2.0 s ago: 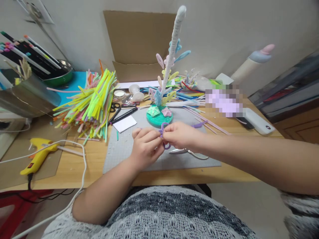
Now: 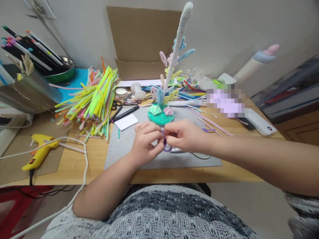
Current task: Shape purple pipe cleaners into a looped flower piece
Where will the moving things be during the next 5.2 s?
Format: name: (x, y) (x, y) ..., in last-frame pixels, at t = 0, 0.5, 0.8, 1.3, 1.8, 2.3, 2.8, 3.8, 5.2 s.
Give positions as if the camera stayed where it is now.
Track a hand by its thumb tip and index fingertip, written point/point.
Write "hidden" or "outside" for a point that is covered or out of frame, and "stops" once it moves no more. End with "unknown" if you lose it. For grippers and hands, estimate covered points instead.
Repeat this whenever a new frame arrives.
looped purple pipe cleaner piece: (165, 141) (165, 136) (162, 127) (157, 126) (151, 125) (150, 125) (153, 126) stops
left hand: (163, 139)/(163, 143) (163, 135)/(164, 129) (164, 129)/(162, 126) (157, 123)/(156, 123) (150, 120)/(149, 123) (151, 120)/(149, 122) (151, 121)/(151, 123) (157, 125)/(155, 126) (154, 121)/(153, 122)
right hand: (168, 138)/(170, 143) (167, 134)/(169, 136) (166, 128)/(166, 131) (166, 127)/(163, 129) (186, 131)/(184, 136) (189, 130)/(182, 127) (162, 157)/(157, 156) (163, 138)/(153, 131) (162, 128)/(163, 135)

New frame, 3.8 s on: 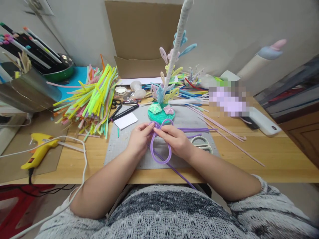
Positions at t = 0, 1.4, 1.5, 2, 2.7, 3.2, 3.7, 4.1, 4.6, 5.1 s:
right hand: (163, 138)/(153, 130) (162, 127)/(163, 134) (160, 131)/(159, 135) (162, 128)/(161, 133) (162, 132)/(165, 136) (162, 133)/(165, 136) (160, 133)/(164, 136) (160, 134)/(163, 137) (161, 135)/(163, 137) (162, 132)/(165, 135)

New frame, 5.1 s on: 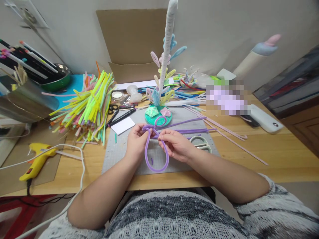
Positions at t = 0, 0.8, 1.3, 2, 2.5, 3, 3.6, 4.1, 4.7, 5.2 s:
looped purple pipe cleaner piece: (152, 130) (153, 130) (156, 132) (156, 133) (161, 140) (162, 144) (159, 135) (160, 134) stops
left hand: (154, 129)/(149, 128) (156, 131)/(152, 128) (156, 133)/(154, 129) (157, 133)/(154, 129) (167, 146)/(165, 142) (167, 150)/(168, 146) (161, 138)/(163, 137) (161, 136)/(163, 136) (161, 136)/(165, 136) (161, 134)/(163, 133)
right hand: (158, 137)/(162, 139) (158, 136)/(161, 140) (158, 134)/(161, 139) (160, 135)/(158, 143) (161, 135)/(160, 145) (162, 135)/(162, 138) (173, 116)/(174, 121) (171, 119)/(169, 120) (164, 131)/(165, 131) (161, 136)/(161, 136)

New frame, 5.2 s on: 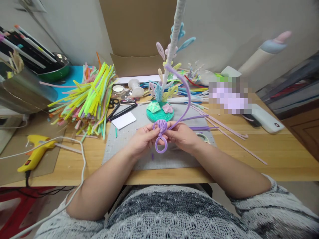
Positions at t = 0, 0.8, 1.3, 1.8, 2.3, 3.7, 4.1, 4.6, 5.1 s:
left hand: (163, 129)/(165, 129) (163, 130)/(164, 132) (160, 126)/(156, 126) (164, 130)/(161, 133) (162, 130)/(160, 128) (163, 129)/(158, 129) (163, 130)/(158, 131) (162, 131)/(160, 131) (160, 127)/(158, 129)
right hand: (163, 131)/(163, 132) (162, 131)/(165, 133) (168, 124)/(168, 123) (165, 126)/(168, 130) (163, 130)/(165, 131) (161, 132)/(163, 132) (161, 132)/(164, 134) (162, 134)/(164, 136) (166, 126)/(163, 131)

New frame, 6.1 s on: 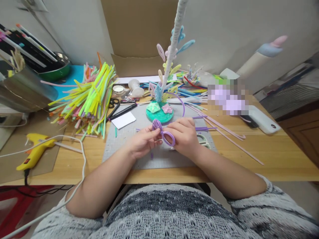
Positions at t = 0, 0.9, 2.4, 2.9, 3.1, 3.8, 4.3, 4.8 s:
left hand: (162, 129)/(163, 128) (161, 129)/(158, 134) (161, 127)/(158, 134) (164, 131)/(161, 136) (165, 131)/(162, 135) (162, 129)/(161, 131) (163, 131)/(160, 135) (161, 130)/(153, 134)
right hand: (165, 134)/(162, 132) (168, 133)/(162, 135) (167, 123)/(167, 130) (167, 123)/(167, 130) (168, 122)/(168, 127) (168, 124)/(169, 127) (165, 128)/(168, 127) (211, 118)/(196, 122)

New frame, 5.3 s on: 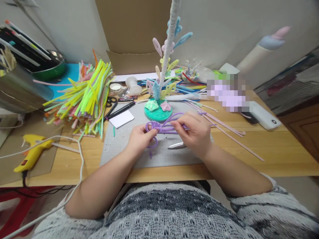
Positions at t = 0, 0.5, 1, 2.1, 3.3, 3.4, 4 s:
left hand: (160, 129)/(154, 134) (160, 130)/(155, 135) (162, 130)/(156, 135) (158, 127)/(156, 131) (162, 129)/(161, 131) (162, 130)/(162, 132) (165, 133)/(166, 137)
right hand: (174, 124)/(177, 129) (174, 121)/(181, 131) (171, 134)/(171, 127) (176, 113)/(175, 113) (165, 126)/(163, 127) (165, 126)/(164, 129) (162, 132)/(163, 133)

